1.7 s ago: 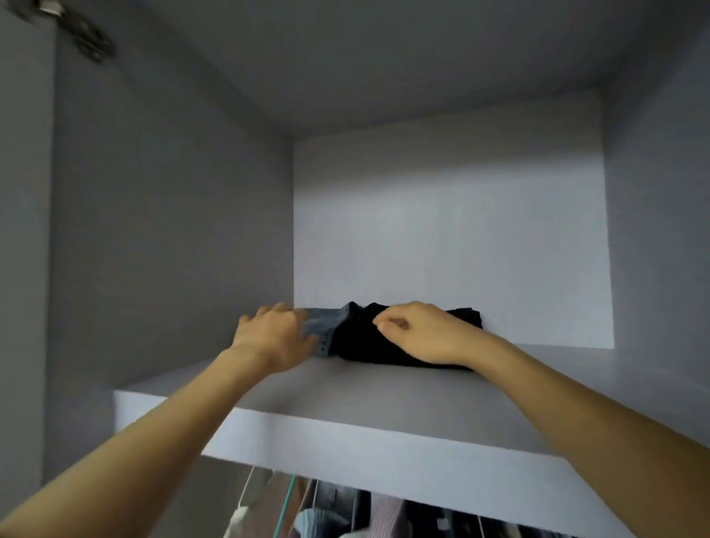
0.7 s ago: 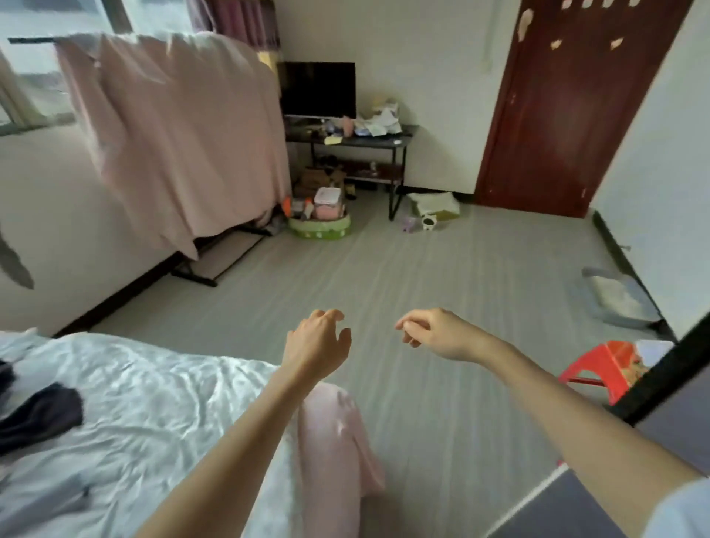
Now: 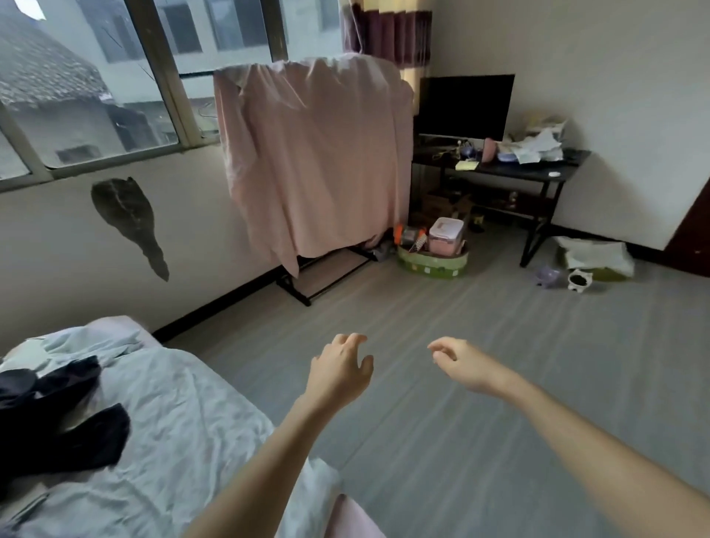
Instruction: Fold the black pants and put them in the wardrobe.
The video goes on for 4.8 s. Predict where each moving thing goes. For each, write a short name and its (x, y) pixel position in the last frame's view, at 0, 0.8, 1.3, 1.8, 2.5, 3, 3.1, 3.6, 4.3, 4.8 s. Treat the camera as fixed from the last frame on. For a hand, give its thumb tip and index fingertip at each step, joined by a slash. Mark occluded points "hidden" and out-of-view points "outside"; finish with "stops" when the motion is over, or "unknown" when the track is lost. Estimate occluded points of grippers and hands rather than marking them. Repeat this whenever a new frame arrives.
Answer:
black pants with white tag: (28, 410) (28, 410) (28, 410) (28, 410) outside outside outside outside outside (9, 368)
left hand: (369, 352)/(365, 334) (234, 273)/(228, 272) (148, 290)/(139, 295) (72, 364)/(55, 366) outside (9, 308)/(9, 310) (38, 310)/(42, 313) outside (6, 359)/(10, 358) outside
right hand: (435, 353)/(427, 350) (269, 253)/(265, 256) (178, 259)/(170, 265) (106, 314)/(106, 325) (43, 369)/(18, 363) (27, 321)/(19, 330) (37, 312)/(36, 321) (50, 338)/(51, 347) outside (56, 360)/(53, 347)

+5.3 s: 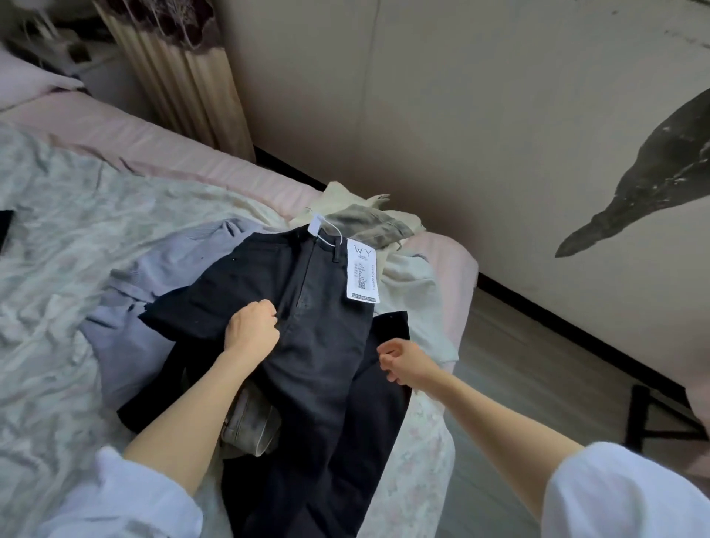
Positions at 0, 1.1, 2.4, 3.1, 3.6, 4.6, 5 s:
black pants with white tag: (311, 361) (352, 380) hidden hidden hidden hidden hidden
left hand: (268, 317)/(270, 313) (355, 304)/(335, 284) unknown
right hand: (386, 358)/(381, 360) (433, 356)/(441, 362) unknown

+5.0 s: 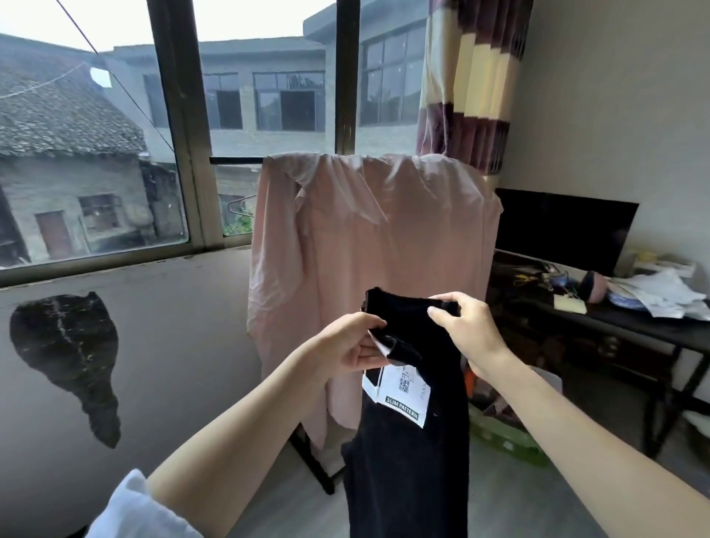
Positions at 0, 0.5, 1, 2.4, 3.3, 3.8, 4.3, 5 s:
black pants with white tag: (410, 427) (292, 464) (221, 477) hidden hidden hidden hidden hidden
left hand: (383, 329)/(391, 336) (275, 339)/(293, 347) (137, 316)/(153, 339) unknown
right hand: (429, 311)/(425, 304) (293, 342)/(285, 330) (234, 327)/(226, 316) unknown

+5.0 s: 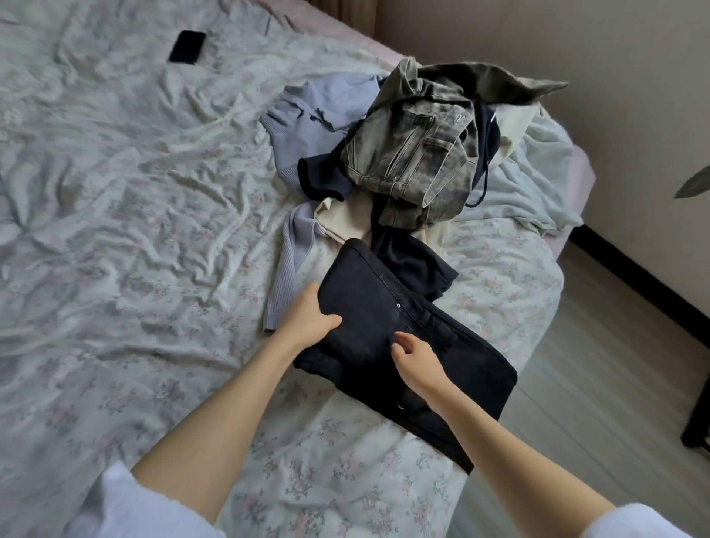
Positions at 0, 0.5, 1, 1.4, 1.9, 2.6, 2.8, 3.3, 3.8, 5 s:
black pants with white tag: (394, 349) (406, 318) (325, 332) (399, 369) (404, 378) (405, 369) (405, 365) (299, 317) (356, 339) (320, 290)
left hand: (339, 315)/(328, 293) (351, 231)/(351, 191) (215, 216)/(216, 171) (354, 291)/(369, 253) (382, 363)/(377, 334) (352, 353)/(336, 333) (359, 342)/(347, 317) (229, 257)/(209, 230) (393, 386)/(390, 365) (280, 299)/(248, 284)
right hand: (394, 342)/(392, 330) (409, 204)/(401, 194) (329, 229)/(323, 232) (421, 274)/(404, 284) (452, 367)/(449, 362) (433, 370)/(436, 355) (420, 351)/(421, 338) (355, 319)/(338, 309) (424, 325)/(414, 334) (371, 287)/(374, 259)

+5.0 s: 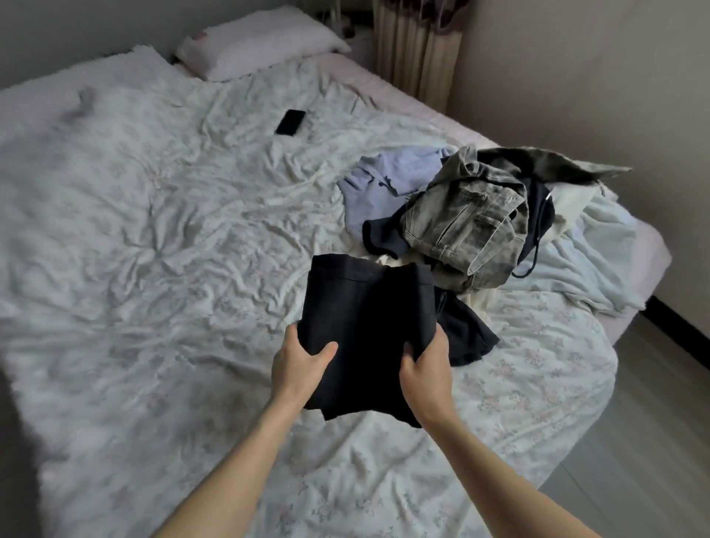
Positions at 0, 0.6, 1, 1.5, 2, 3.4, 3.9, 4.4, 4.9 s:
black pants with white tag: (366, 338) outside hidden hidden hidden hidden hidden hidden hidden
right hand: (408, 343)/(413, 320) outside unknown

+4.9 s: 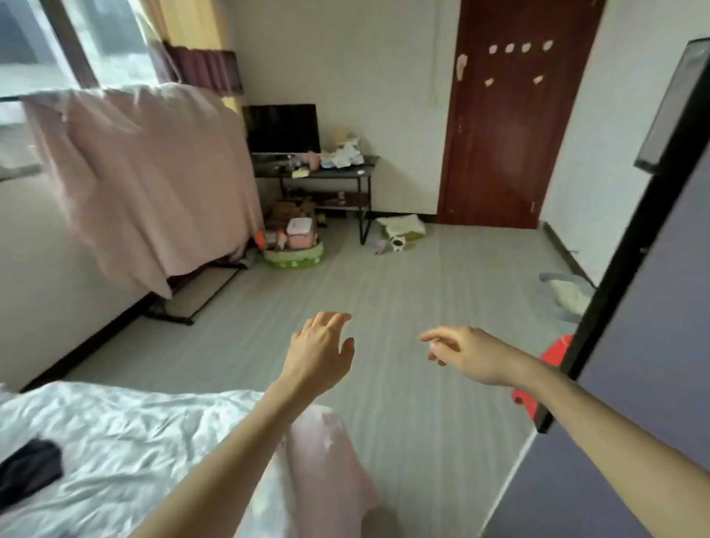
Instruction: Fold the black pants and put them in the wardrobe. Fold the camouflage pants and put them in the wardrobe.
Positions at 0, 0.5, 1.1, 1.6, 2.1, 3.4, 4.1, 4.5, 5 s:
camouflage pants: hidden outside outside outside outside outside outside outside (78, 149)
left hand: (351, 334)/(350, 307) (173, 355)/(166, 345) (148, 286)/(139, 284) (70, 306)/(60, 309) outside outside outside outside outside
right hand: (428, 344)/(414, 340) (240, 334)/(237, 338) (202, 260)/(194, 267) (98, 277)/(97, 287) outside outside outside (20, 195)/(22, 197) (55, 92)/(62, 94)

